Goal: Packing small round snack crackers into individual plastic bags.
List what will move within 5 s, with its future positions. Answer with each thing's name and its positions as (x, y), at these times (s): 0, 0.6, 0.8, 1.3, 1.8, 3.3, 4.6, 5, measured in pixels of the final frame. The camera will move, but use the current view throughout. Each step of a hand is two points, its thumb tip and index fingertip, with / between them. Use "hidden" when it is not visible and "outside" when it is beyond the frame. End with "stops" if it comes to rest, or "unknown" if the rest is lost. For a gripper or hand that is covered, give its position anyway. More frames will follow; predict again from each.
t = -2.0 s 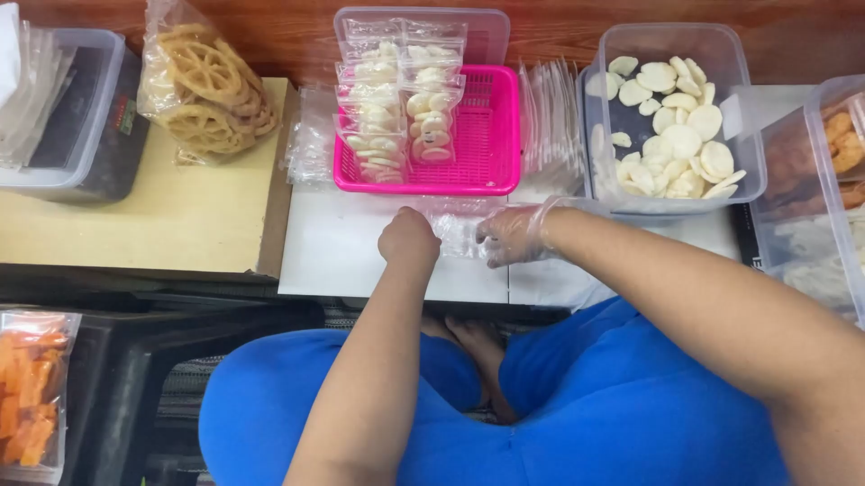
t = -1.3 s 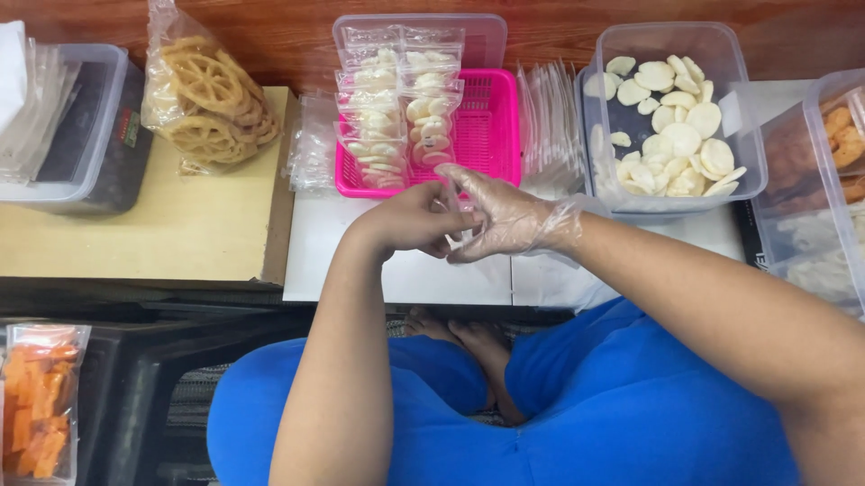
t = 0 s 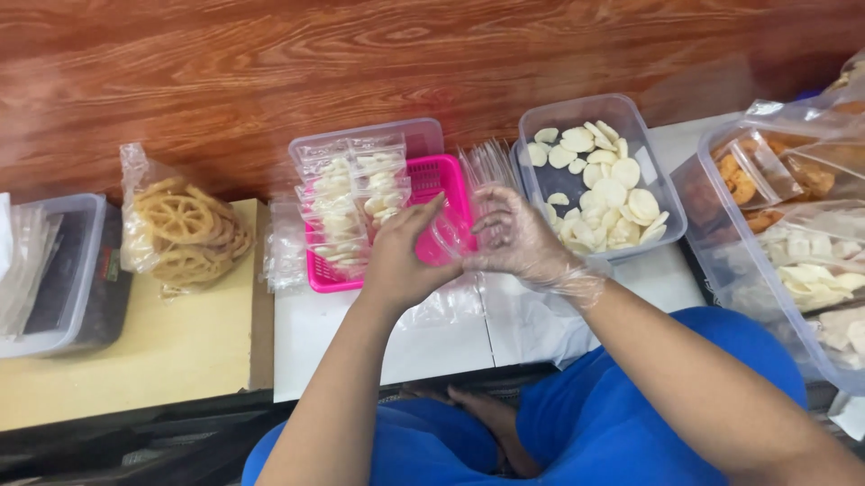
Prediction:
small clear plastic bag: (449, 235) (451, 241) (442, 244) (456, 256) (450, 251) (459, 219) (458, 217) (463, 222)
left hand: (464, 272)/(445, 197) (475, 271)/(465, 206) (482, 276)/(489, 219) (451, 291)/(456, 217) (442, 296)/(441, 230) (413, 229)/(417, 228) (414, 217)/(420, 233) (415, 238)/(421, 237)
right hand: (464, 271)/(477, 190) (465, 259)/(461, 237) (463, 258)/(456, 267) (470, 247)/(451, 242) (478, 232)/(469, 246) (518, 191)/(492, 190) (517, 178)/(490, 185) (518, 181)/(492, 188)

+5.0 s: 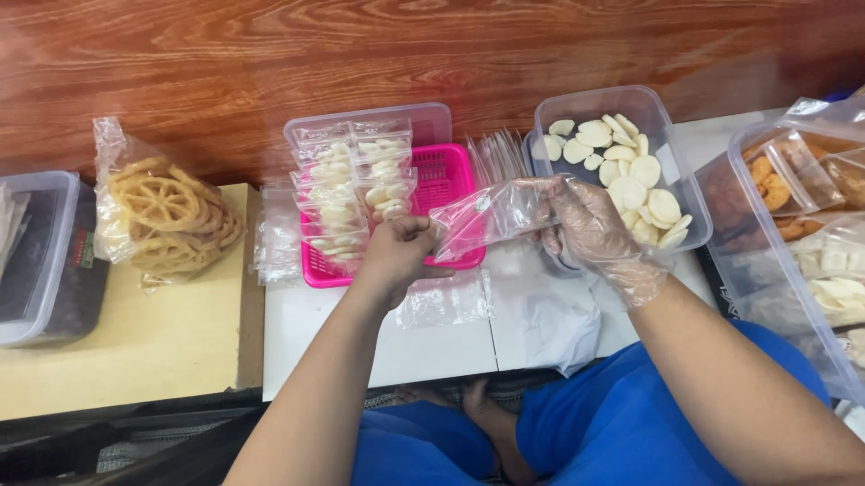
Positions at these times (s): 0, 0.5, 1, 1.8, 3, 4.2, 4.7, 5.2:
small clear plastic bag: (488, 217) (489, 217) (491, 220) (480, 236) (501, 240) (493, 235) (499, 231) (502, 194)
round white cracker: hidden hidden hidden hidden hidden (532, 206) (514, 230) (466, 205)
left hand: (434, 231)/(439, 231) (433, 233)/(439, 222) (417, 227)/(426, 218) (462, 285)/(458, 216) (525, 266)/(492, 210) (529, 256)/(495, 194) (532, 260)/(507, 189) (501, 203)/(424, 143)
right hand: (554, 176)/(522, 182) (556, 172)/(523, 182) (543, 178)/(531, 216) (506, 214)/(528, 252) (602, 214)/(598, 178) (547, 216)/(546, 186) (535, 220)/(520, 217) (544, 220)/(533, 215)

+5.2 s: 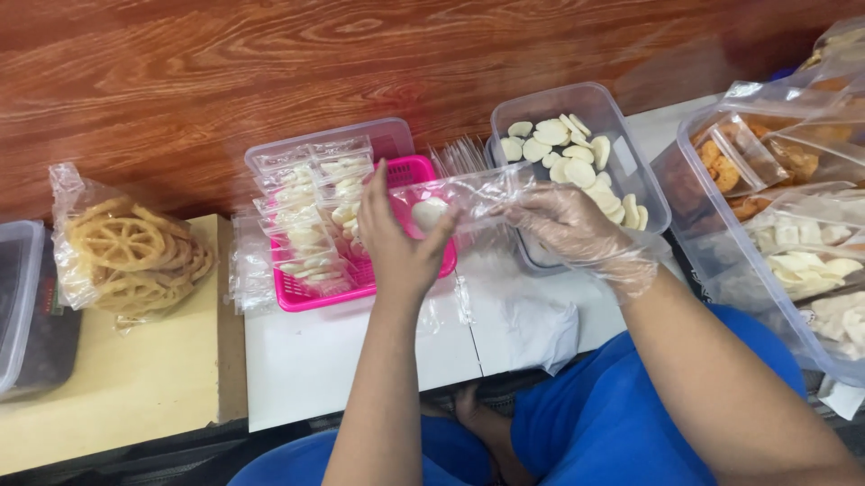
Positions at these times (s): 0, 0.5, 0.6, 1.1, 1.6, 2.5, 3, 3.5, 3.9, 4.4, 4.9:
small clear plastic bag: (464, 200) (472, 206) (471, 209) (467, 204) (460, 200) (446, 196) (448, 197) (445, 195) (448, 196) (455, 197) (463, 203)
round white cracker: (430, 213) (436, 219) (442, 236) (438, 233) (433, 233) (424, 233) (427, 234) (425, 233) (428, 233) (434, 232) (440, 235)
round white cracker: hidden hidden hidden hidden hidden hidden hidden hidden hidden (553, 153) (540, 168)
left hand: (463, 208)/(384, 157) (447, 214)/(445, 216) (450, 215)/(450, 214) (440, 210)/(440, 214) (431, 207)/(432, 214) (416, 208)/(417, 212) (419, 209)/(418, 214) (420, 207)/(419, 212) (422, 208)/(421, 212) (430, 206)/(428, 213) (439, 209)/(438, 215)
right hand: (507, 222)/(496, 217) (521, 216)/(515, 225) (522, 213)/(516, 221) (558, 176)/(548, 184) (545, 232)/(530, 216) (558, 200)/(551, 187) (539, 208)/(533, 182) (541, 192)/(536, 174) (560, 197)/(556, 177) (565, 168)/(563, 147) (549, 188)/(545, 140)

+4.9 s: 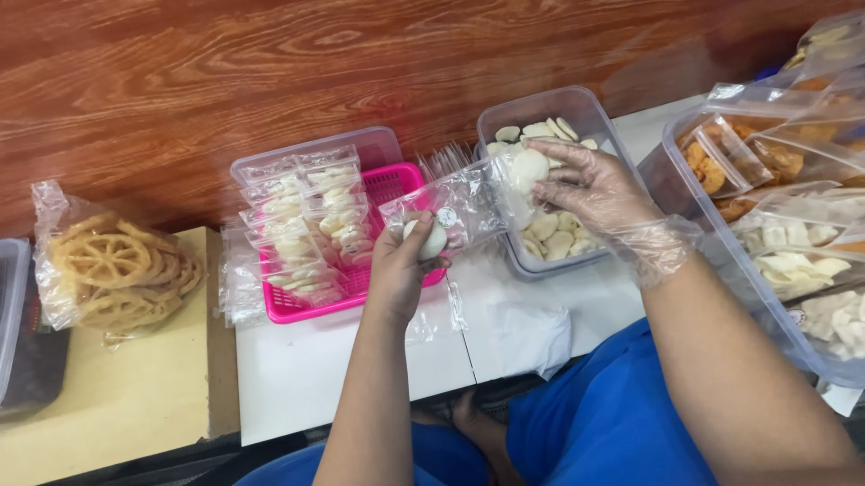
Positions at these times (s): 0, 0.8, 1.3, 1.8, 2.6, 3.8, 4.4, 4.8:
small clear plastic bag: (453, 207) (467, 213) (475, 212) (477, 211) (477, 218) (471, 219) (463, 224) (458, 220)
round white cracker: (430, 239) (435, 239) (449, 243) (453, 244) (442, 249) (450, 253) (438, 251) (434, 248)
round white cracker: (527, 170) (473, 222) (482, 221) (484, 219) (475, 238) (470, 235) (468, 241) (462, 238)
left hand: (429, 214)/(428, 219) (432, 216)/(434, 220) (436, 215)/(445, 226) (436, 214)/(450, 225) (462, 227)/(459, 229) (444, 222)/(459, 223) (461, 235)/(454, 227) (449, 231)/(444, 223)
right hand: (537, 190)/(532, 143) (543, 198)/(510, 197) (497, 231)/(499, 202) (487, 228)/(499, 198) (493, 242)/(486, 224) (489, 237)/(487, 222) (494, 228)/(489, 224) (510, 193)/(504, 207)

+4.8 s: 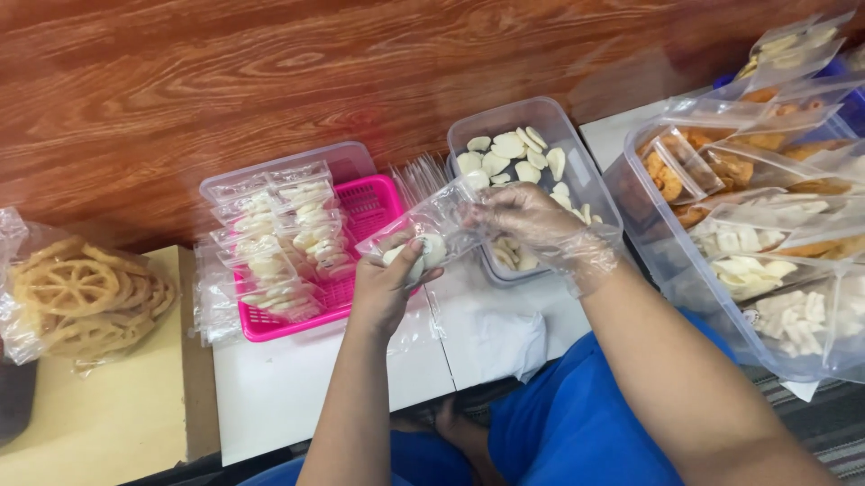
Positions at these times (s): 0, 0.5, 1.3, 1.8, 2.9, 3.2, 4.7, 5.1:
small clear plastic bag: (424, 232) (423, 226) (426, 222) (421, 226) (423, 241) (417, 250) (417, 246) (420, 241)
round white cracker: (403, 261) (402, 259) (404, 256) (400, 260) (399, 268) (396, 278) (389, 269) (389, 267)
round white cracker: (430, 250) (424, 245) (427, 243) (423, 246) (425, 256) (421, 268) (415, 258) (419, 256)
round white cracker: hidden hidden (508, 166) (499, 181) (445, 236) (436, 248) (440, 241) (450, 229)
left hand: (417, 243)/(413, 235) (411, 234)/(409, 231) (413, 233)/(410, 232) (408, 236)/(406, 234) (410, 246)/(409, 239) (405, 256)/(406, 254) (398, 247)/(399, 241) (402, 249)/(400, 246)
right hand: (471, 205)/(466, 218) (498, 220)/(476, 183) (518, 191)/(512, 164) (516, 181)/(499, 154) (467, 236)/(462, 214) (450, 255)/(443, 236) (456, 245)/(454, 228) (474, 236)/(481, 227)

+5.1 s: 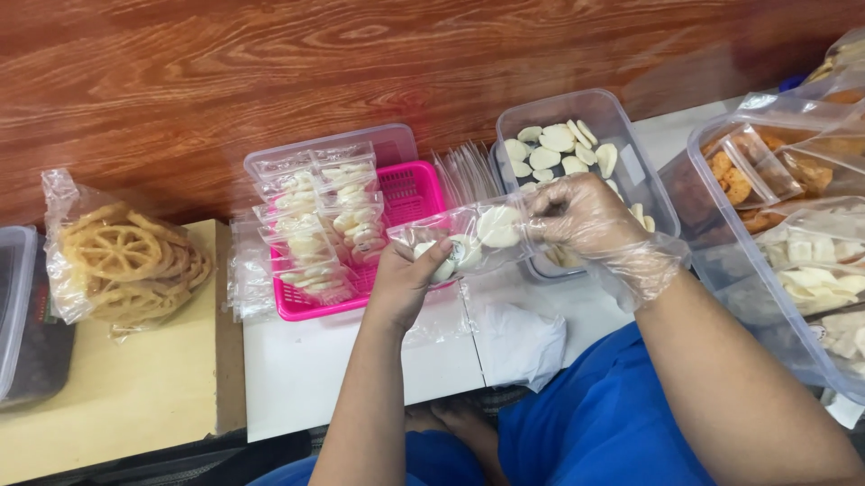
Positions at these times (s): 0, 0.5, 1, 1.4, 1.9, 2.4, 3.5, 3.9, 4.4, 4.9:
small clear plastic bag: (466, 236) (467, 239) (470, 236) (463, 238) (469, 237) (469, 238) (460, 231) (447, 222) (437, 224) (437, 227)
round white cracker: (434, 261) (436, 263) (439, 260) (438, 263) (443, 264) (443, 264) (427, 252) (418, 245) (401, 242) (400, 251)
round white cracker: (465, 251) (467, 254) (471, 252) (462, 252) (473, 256) (473, 257) (454, 246) (446, 237) (434, 238) (431, 247)
round white cracker: (499, 225) (497, 230) (499, 227) (491, 229) (499, 231) (498, 236) (480, 237) (471, 226) (458, 232) (452, 241)
left hand: (448, 243)/(445, 240) (455, 244)/(449, 242) (454, 243)/(448, 239) (440, 231)/(437, 236) (461, 247)/(460, 255) (462, 252)/(459, 250) (462, 248)/(445, 236) (446, 239)/(430, 226) (419, 228)/(420, 224) (426, 235)/(416, 230)
right hand: (523, 234)/(531, 225) (518, 238)/(526, 225) (509, 232)/(520, 214) (501, 235)/(515, 220) (515, 232)/(518, 215) (508, 241)/(504, 216) (484, 259)/(483, 225) (471, 235)/(477, 209) (460, 233)/(469, 216) (456, 248)/(459, 229)

